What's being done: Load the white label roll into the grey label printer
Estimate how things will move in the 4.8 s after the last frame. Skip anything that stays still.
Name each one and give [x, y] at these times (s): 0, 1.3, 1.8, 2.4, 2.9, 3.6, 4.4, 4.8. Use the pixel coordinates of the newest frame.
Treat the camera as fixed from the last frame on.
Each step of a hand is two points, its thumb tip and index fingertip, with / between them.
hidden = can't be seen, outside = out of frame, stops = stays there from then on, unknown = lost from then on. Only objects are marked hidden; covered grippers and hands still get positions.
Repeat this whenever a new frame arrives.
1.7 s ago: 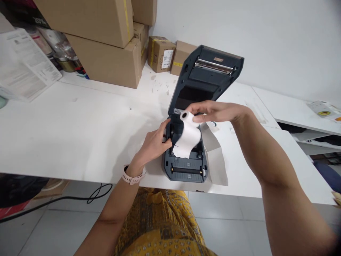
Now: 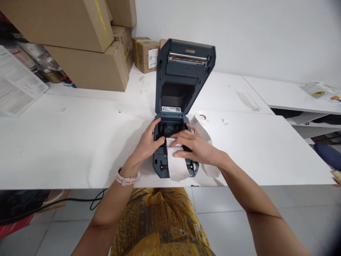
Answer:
grey label printer: [175, 121] [175, 121] [175, 121] [175, 121] [177, 132] [181, 154] [176, 152] [175, 145]
right hand: [173, 156]/[171, 148] [172, 178]/[169, 157] [181, 179]/[171, 159] [174, 187]/[170, 165] [187, 212]/[184, 197] [206, 189]/[204, 167] [190, 156]/[196, 133] [190, 155]/[195, 136]

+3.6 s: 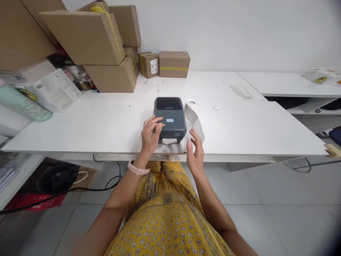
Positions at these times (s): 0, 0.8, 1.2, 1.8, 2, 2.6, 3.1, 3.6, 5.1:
left hand: [162, 124]/[164, 125] [166, 138]/[159, 133] [174, 139]/[171, 144] [171, 141]/[170, 148] [171, 140]/[172, 145] [172, 142]/[172, 146] [171, 141]/[172, 146] [149, 137]/[155, 143] [158, 118]/[160, 102]
right hand: [187, 141]/[188, 130] [177, 122]/[183, 110] [178, 123]/[183, 112] [175, 124]/[170, 122] [175, 124]/[171, 121] [175, 124]/[171, 122] [175, 124]/[170, 122] [183, 127]/[181, 117] [169, 113]/[161, 113]

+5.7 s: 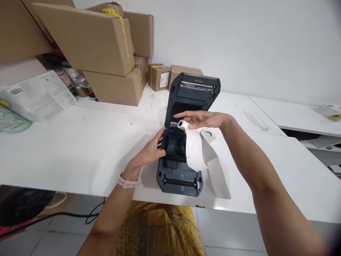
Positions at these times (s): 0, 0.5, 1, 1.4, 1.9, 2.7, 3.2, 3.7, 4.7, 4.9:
small white paper roll: [186, 126] [263, 156] [227, 159] stops
large white label roll: [207, 137] [207, 137] [207, 137] [207, 135] [192, 139] [177, 148] [180, 147] stops
left hand: [168, 152]/[166, 125] [168, 150]/[166, 128] [171, 149]/[165, 127] [169, 149]/[166, 128] [169, 151]/[164, 127] [166, 151]/[164, 128] [169, 150]/[168, 130] [166, 150]/[167, 131] [187, 178]/[191, 172] [189, 191]/[192, 174]
right hand: [187, 128]/[173, 117] [267, 158]/[257, 147] [242, 153]/[239, 137] [207, 143]/[204, 130] [189, 154]/[183, 135] [172, 159]/[170, 143] [174, 194]/[170, 170] [164, 202]/[168, 173] [170, 202]/[169, 182] [175, 213]/[169, 193]

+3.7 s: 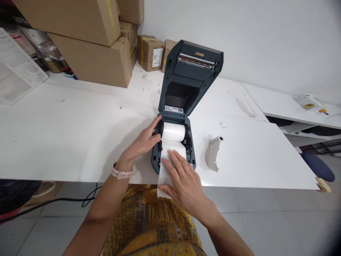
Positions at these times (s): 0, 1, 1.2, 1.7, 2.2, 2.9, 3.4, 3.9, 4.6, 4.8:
grey label printer: [177, 119] [177, 119] [177, 119] [175, 117] [176, 141] stops
left hand: [160, 135]/[161, 115] [182, 161]/[185, 156] [183, 172]/[186, 157] [183, 198]/[189, 180] [149, 159]/[139, 134] [170, 152]/[153, 131] [171, 190]/[164, 198] [176, 189]/[165, 200] [159, 172]/[149, 149] [159, 169]/[150, 146]
right hand: [159, 184]/[162, 157] [165, 183]/[164, 165] [170, 193]/[163, 176] [254, 37]/[221, 37] [193, 166]/[184, 155] [190, 162]/[199, 141] [190, 161]/[197, 139] [191, 162]/[198, 140] [185, 156]/[176, 157] [180, 151]/[178, 157]

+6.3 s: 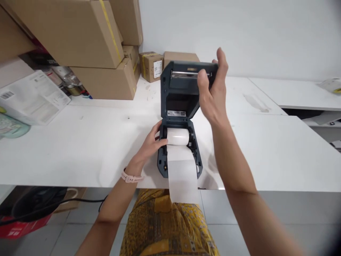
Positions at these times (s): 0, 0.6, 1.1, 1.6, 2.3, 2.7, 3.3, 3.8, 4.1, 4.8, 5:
small white paper roll: [226, 142] [226, 142] [226, 142] [226, 142] [233, 144] [178, 143] stops
large white label roll: [178, 137] [176, 136] [215, 125] [205, 125] stops
left hand: [168, 137]/[164, 120] [162, 142]/[163, 127] [162, 142]/[163, 126] [161, 141]/[162, 126] [162, 141]/[164, 126] [162, 142]/[163, 126] [168, 141]/[163, 122] [168, 141]/[163, 122] [168, 141]/[163, 122] [170, 140]/[163, 122] [169, 137]/[162, 122]
right hand: [203, 71]/[218, 44] [172, 144]/[169, 127] [205, 129]/[202, 107] [220, 123]/[218, 112] [237, 146]/[218, 137] [173, 147]/[171, 140] [178, 148]/[173, 145] [174, 156]/[173, 150] [174, 161]/[172, 155] [174, 161]/[173, 152] [174, 162]/[171, 143]

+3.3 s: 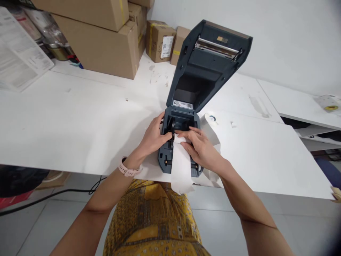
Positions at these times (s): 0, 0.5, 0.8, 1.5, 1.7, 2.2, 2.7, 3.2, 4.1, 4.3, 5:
grey label printer: [185, 112] [185, 112] [185, 112] [185, 112] [185, 112] [185, 112] [186, 113] [190, 140] [186, 139] stops
left hand: [170, 134]/[167, 111] [170, 133]/[167, 111] [170, 133]/[167, 111] [173, 132]/[167, 111] [173, 129]/[167, 111] [176, 174]/[186, 158] [173, 176]/[183, 179] [174, 181]/[183, 186] [178, 180]/[174, 163] [163, 198]/[169, 194] [190, 182]/[190, 204]
right hand: [183, 143]/[176, 139] [177, 151]/[176, 144] [176, 157]/[174, 149] [176, 156]/[175, 146] [176, 158]/[174, 137] [181, 161]/[176, 134] [286, 28]/[241, 29] [209, 159]/[204, 140] [200, 164]/[208, 141] [200, 163]/[209, 140] [201, 163]/[210, 141]

